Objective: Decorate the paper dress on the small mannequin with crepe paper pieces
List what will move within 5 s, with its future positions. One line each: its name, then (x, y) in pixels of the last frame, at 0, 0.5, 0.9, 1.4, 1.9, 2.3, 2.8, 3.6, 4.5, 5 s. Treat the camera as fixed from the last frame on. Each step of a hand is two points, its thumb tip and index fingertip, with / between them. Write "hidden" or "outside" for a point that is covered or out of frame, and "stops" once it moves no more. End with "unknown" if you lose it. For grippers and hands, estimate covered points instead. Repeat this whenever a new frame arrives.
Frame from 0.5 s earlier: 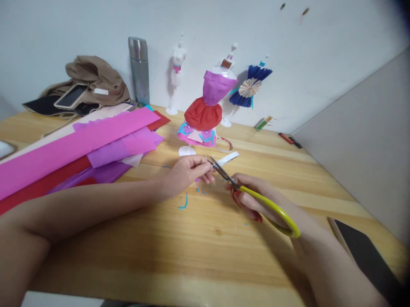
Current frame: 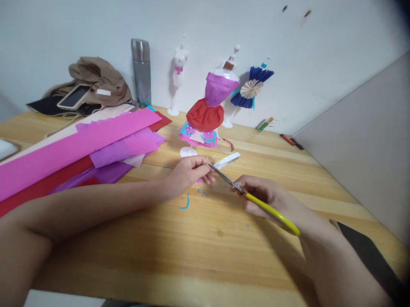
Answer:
scissors with red and yellow handles: (246, 195) (237, 202) stops
roll of white tape: (227, 160) (221, 177) stops
left hand: (214, 167)/(213, 174) (216, 180)/(211, 188) (220, 179)/(215, 187) (217, 176)/(212, 185) (219, 183)/(214, 191) (206, 167)/(209, 171) (214, 168)/(211, 177) (222, 181)/(220, 192) (208, 143)/(206, 143) (206, 139)/(203, 142)
right hand: (236, 207)/(238, 200) (240, 203)/(239, 204) (223, 181)/(225, 185) (228, 183)/(235, 194) (220, 183)/(223, 190) (254, 167)/(260, 187) (253, 165)/(255, 172) (226, 184)/(229, 191) (216, 146)/(217, 151) (215, 147)/(216, 153)

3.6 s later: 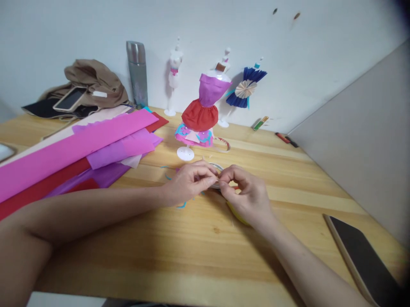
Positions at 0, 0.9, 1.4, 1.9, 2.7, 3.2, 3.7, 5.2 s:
left hand: (217, 179)/(215, 190) (203, 142)/(201, 143) (201, 139)/(198, 142) (202, 137)/(203, 141) (206, 141)/(205, 145) (207, 139)/(207, 145) (206, 142)/(208, 142) (210, 139)/(205, 137)
right hand: (221, 182)/(224, 189) (210, 145)/(212, 150) (210, 146)/(211, 152) (209, 144)/(210, 150) stops

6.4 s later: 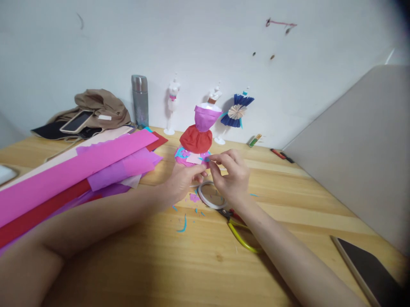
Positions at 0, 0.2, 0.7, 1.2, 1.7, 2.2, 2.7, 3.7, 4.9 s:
left hand: (212, 164)/(205, 164) (211, 164)/(205, 163) (210, 164)/(206, 163) (206, 167)/(203, 167) stops
right hand: (214, 160)/(207, 162) (212, 160)/(206, 164) (209, 162)/(208, 161) (205, 160)/(203, 163) (206, 157)/(207, 163) (209, 160)/(208, 161) (208, 160)/(207, 166) (207, 161)/(205, 166) (207, 158)/(208, 163)

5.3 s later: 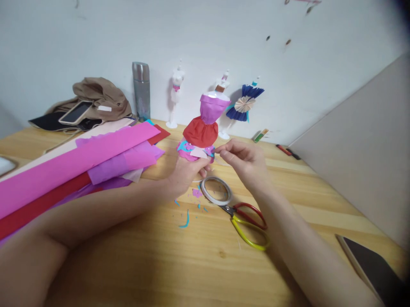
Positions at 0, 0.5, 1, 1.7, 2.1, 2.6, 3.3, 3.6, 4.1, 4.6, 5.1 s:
left hand: (211, 159)/(209, 162) (209, 160)/(209, 161) (216, 154)/(211, 156) (216, 157)/(210, 159) (216, 158)/(209, 160) (202, 146)/(201, 165) (204, 153)/(199, 166) (207, 158)/(202, 170) (207, 161)/(201, 169) (190, 165)/(191, 161) (178, 154)/(178, 159)
right hand: (217, 151)/(215, 155) (213, 156)/(212, 164) (223, 148)/(220, 152) (216, 147)/(215, 156) (214, 151)/(211, 151) (212, 153)/(212, 147) (213, 152)/(214, 149) (213, 153)/(214, 150) (213, 153)/(214, 149) (211, 156)/(214, 150) (210, 156)/(215, 152)

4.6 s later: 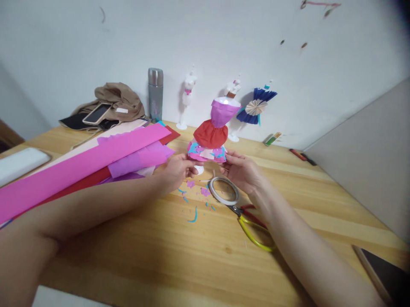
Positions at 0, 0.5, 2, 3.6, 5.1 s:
scissors with red and yellow handles: (243, 217) (243, 217) (243, 217) (255, 222) (231, 180)
small mannequin in purple, red and pink paper dress: (211, 135) (211, 135) (212, 136) (217, 131) (228, 140)
left hand: (200, 164)/(201, 161) (189, 153)/(188, 158) (184, 148)/(187, 158) (206, 168)/(204, 171) (209, 171)/(211, 175)
right hand: (220, 156)/(224, 151) (220, 156)/(224, 153) (221, 157)/(222, 152) (250, 228)/(248, 220) (221, 188)/(224, 188)

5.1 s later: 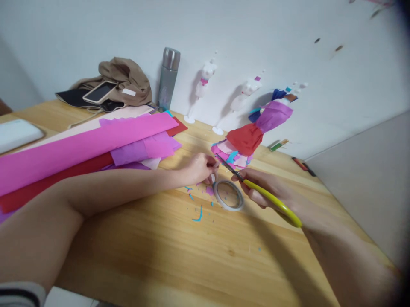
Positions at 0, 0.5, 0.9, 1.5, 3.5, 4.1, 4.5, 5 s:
scissors with red and yellow handles: (246, 182) (245, 183) (246, 183) (245, 184) (215, 214) stops
small mannequin in purple, red and pink paper dress: (245, 139) (245, 139) (245, 139) (245, 140) (231, 129) (239, 137) (231, 128) (225, 123)
left hand: (218, 170)/(220, 174) (216, 169)/(218, 175) (217, 170)/(219, 174) (213, 170)/(218, 175) (208, 160)/(208, 164) (210, 162)/(213, 168) (212, 164)/(212, 168) (212, 160)/(216, 164)
right hand: (241, 191)/(237, 190) (240, 192)/(240, 192) (237, 191)/(240, 192) (234, 193)/(243, 194) (222, 213)/(208, 196) (223, 175)/(213, 151) (243, 168)/(242, 170) (234, 171)/(233, 173)

